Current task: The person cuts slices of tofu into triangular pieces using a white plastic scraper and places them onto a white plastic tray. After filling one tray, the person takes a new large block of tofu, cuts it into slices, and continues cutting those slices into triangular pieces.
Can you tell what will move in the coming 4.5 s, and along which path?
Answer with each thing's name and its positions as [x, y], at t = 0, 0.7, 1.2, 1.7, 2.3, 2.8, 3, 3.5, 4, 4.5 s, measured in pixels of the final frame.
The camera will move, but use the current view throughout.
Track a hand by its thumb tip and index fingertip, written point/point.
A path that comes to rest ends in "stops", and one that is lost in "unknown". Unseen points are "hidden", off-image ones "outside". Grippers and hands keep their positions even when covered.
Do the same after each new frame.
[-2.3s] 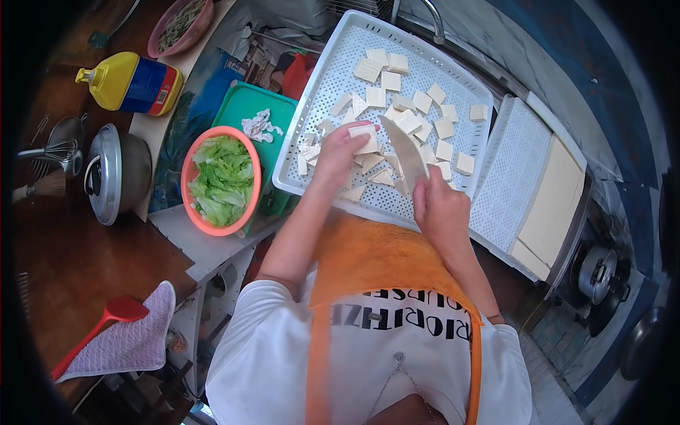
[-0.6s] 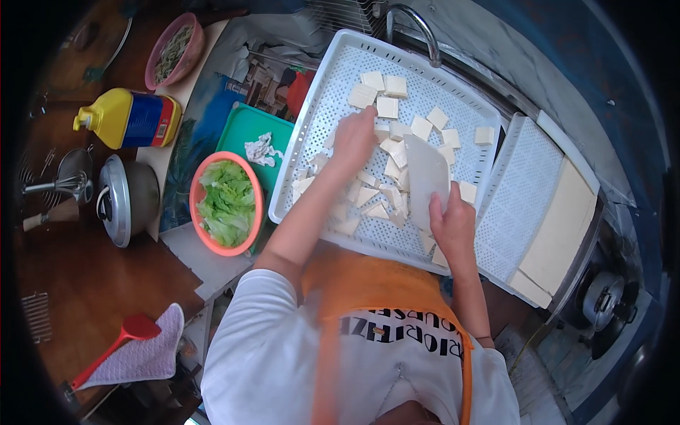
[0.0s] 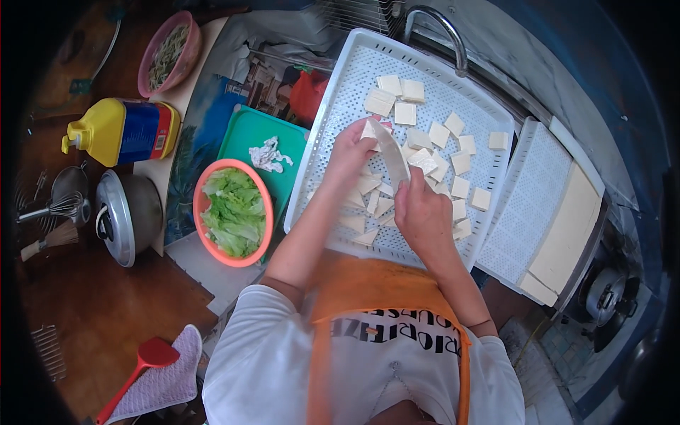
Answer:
wide-bladed cleaver: [392, 156] [419, 161] [395, 135] [404, 137] [429, 117] [405, 98] [408, 98] [450, 122] [447, 125] [427, 112]
left hand: [376, 141]/[381, 120] [382, 113]/[379, 93] [377, 121]/[380, 105] [369, 97]/[368, 75] [401, 97]/[400, 84] [401, 98]/[405, 86] [380, 75]/[382, 58] [401, 118]/[405, 105] [406, 126]/[405, 110] [403, 108]/[404, 94]
right hand: [403, 188]/[409, 178] [428, 179]/[437, 170] [405, 165]/[412, 159] [415, 156]/[424, 146] [433, 143]/[442, 135] [413, 127]/[420, 123] [420, 120]/[429, 112] [457, 141]/[467, 134] [455, 145]/[464, 139] [435, 140]/[444, 132]

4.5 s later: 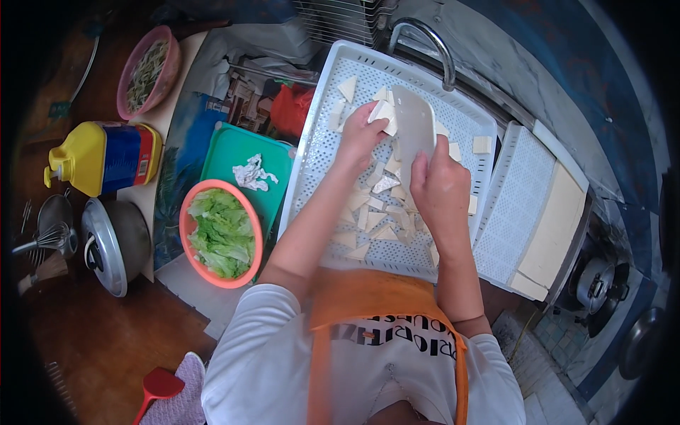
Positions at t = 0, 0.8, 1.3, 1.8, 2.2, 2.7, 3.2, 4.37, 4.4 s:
wide-bladed cleaver: [414, 127] [435, 138] [460, 155] [477, 155] [474, 141] [477, 164] [482, 139] [491, 160] [492, 160]
tofu slice: [398, 102] [398, 102] [418, 106] [454, 130] [457, 126] hidden hidden hidden hidden
tofu slice: hidden hidden hidden hidden hidden [436, 135] [459, 123] hidden hidden
tofu slice: [452, 152] [452, 152] [452, 152] [452, 152] [452, 152] [452, 152] [452, 152] [462, 130] [463, 131]
left hand: [388, 122]/[387, 106] [371, 99]/[375, 79] [413, 115]/[416, 102] [453, 137]/[462, 130] [458, 129]/[463, 126] [429, 137]/[436, 123] [458, 127]/[462, 120] [458, 135]/[454, 128] [459, 133]/[455, 127]
right hand: [423, 156]/[431, 148] [441, 154]/[449, 146] [466, 173]/[475, 166] [478, 183]/[486, 178] [477, 163]/[483, 157] [482, 178]/[490, 173] [480, 166]/[489, 160] [492, 175]/[501, 173] [492, 174]/[500, 173]

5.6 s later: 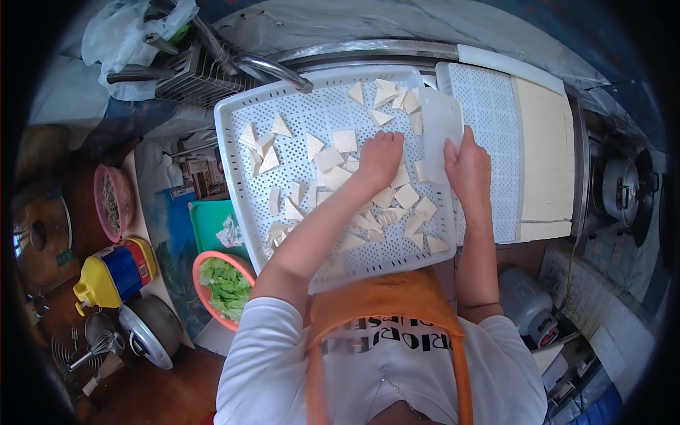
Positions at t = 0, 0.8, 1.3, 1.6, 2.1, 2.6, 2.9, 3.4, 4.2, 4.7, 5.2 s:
wide-bladed cleaver: [441, 130] [404, 126] [419, 133] [410, 130] [395, 121] [399, 130] [408, 136] [404, 128] [380, 127] [400, 133] [402, 136]
tofu slice: [345, 141] [350, 141] [353, 140] [361, 115] [375, 110] hidden hidden hidden hidden hidden hidden
tofu slice: [328, 159] [328, 159] hidden hidden hidden hidden hidden [345, 135] [364, 113] hidden hidden
left hand: [396, 157]/[395, 145] [392, 120]/[395, 106] [347, 137]/[346, 123] [358, 132]/[354, 115] [380, 114]/[381, 100] [353, 122]/[355, 108] [339, 181]/[348, 163] [350, 142]/[350, 129] [370, 119]/[373, 104] [342, 141]/[352, 124] [340, 168]/[339, 148]
right hand: [449, 143]/[460, 135] [418, 153]/[424, 143] [428, 148]/[439, 135] [420, 150]/[430, 139] [408, 150]/[416, 137] [411, 143]/[421, 129] [419, 148]/[428, 136] [414, 153]/[425, 141] [394, 158]/[401, 150] [410, 148]/[421, 133] [413, 153]/[424, 140]

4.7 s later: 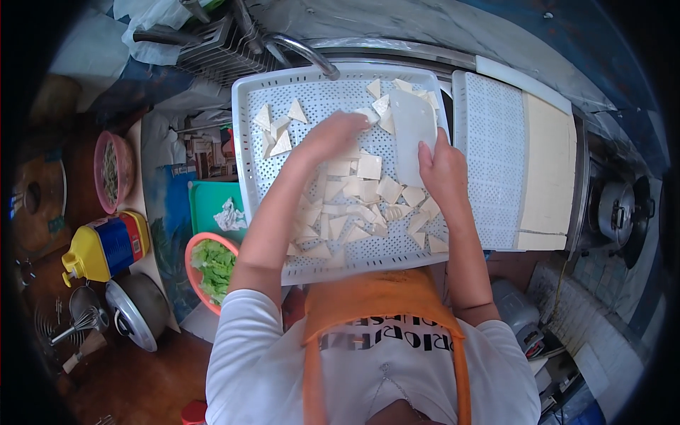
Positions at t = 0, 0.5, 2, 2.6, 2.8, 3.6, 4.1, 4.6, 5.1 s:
wide-bladed cleaver: [413, 132] [416, 135] [386, 115] [418, 134] [416, 132] [393, 133] [391, 131] [413, 142] [415, 144]
tofu slice: [339, 167] hidden [373, 107] hidden hidden hidden hidden hidden hidden
tofu slice: [369, 166] [369, 166] [369, 166] [378, 168] [372, 136] [373, 122] [376, 118] hidden hidden
left hand: [354, 134]/[365, 118] [349, 161]/[350, 141] [381, 114]/[382, 99] [376, 175]/[376, 158] [378, 142]/[371, 130] [376, 126]/[378, 110] [383, 124]/[385, 110] [368, 157]/[372, 147] [372, 164]/[370, 147]
right hand: [422, 147]/[434, 134] [425, 152]/[436, 141] [398, 147]/[406, 136] [428, 150]/[439, 141] [425, 155]/[435, 144] [410, 165]/[416, 157] [406, 165]/[412, 158] [423, 157]/[433, 146] [424, 161]/[434, 149]

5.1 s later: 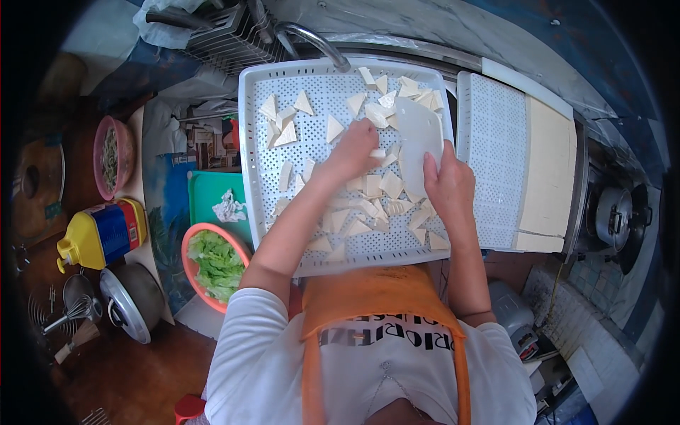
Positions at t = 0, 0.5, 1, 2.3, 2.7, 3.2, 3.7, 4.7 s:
wide-bladed cleaver: [420, 140] [393, 132] [391, 129] [385, 139] [384, 139] [388, 134] [427, 136] [385, 136]
tofu slice: [377, 154] [372, 123] [371, 119] hidden hidden hidden hidden hidden
left hand: [375, 159]/[373, 142] [375, 128]/[376, 111] [369, 117]/[369, 103] [371, 141]/[373, 118] [375, 143]/[381, 120] [361, 131]/[361, 108] [380, 191]/[373, 174] [369, 132]/[371, 115]
right hand: [428, 158]/[438, 145] [406, 163]/[413, 159] [403, 152]/[411, 142] [404, 169]/[409, 158] [403, 170]/[409, 165] [403, 151]/[412, 142] [437, 154]/[445, 148] [397, 156]/[406, 144]

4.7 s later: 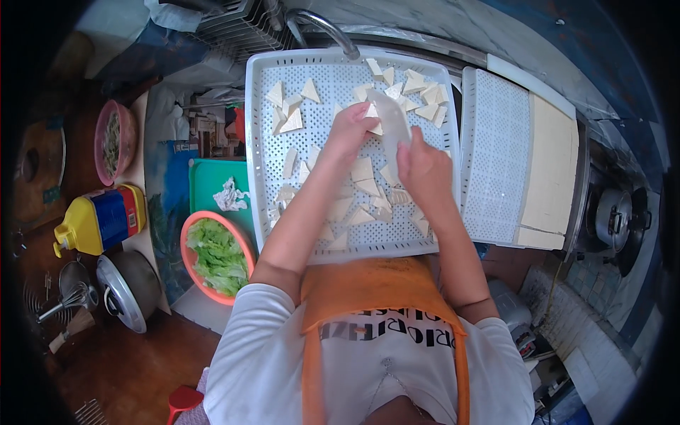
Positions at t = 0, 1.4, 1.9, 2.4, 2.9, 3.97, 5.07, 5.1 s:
wide-bladed cleaver: [391, 125] [380, 139] [429, 140] [450, 152] [401, 147] [471, 143] [412, 150] [411, 148]
tofu slice: [362, 170] [365, 131] hidden hidden hidden hidden hidden hidden
tofu slice: hidden hidden [391, 172] [384, 154] [377, 136] hidden hidden hidden
tofu slice: hidden hidden hidden hidden hidden [417, 182] [402, 139] [401, 139]
left hand: [374, 122]/[377, 106] [366, 136]/[370, 119] [347, 136]/[349, 116] [399, 176]/[398, 165] [381, 141]/[380, 123] [415, 164]/[421, 159] [404, 148]/[411, 132] [404, 148]/[412, 133]
right hand: [402, 146]/[411, 135] [394, 172]/[400, 165] [435, 153]/[442, 142] [459, 163]/[465, 158] [413, 178]/[420, 170] [478, 160]/[484, 155] [427, 182]/[433, 181] [425, 182]/[432, 180]

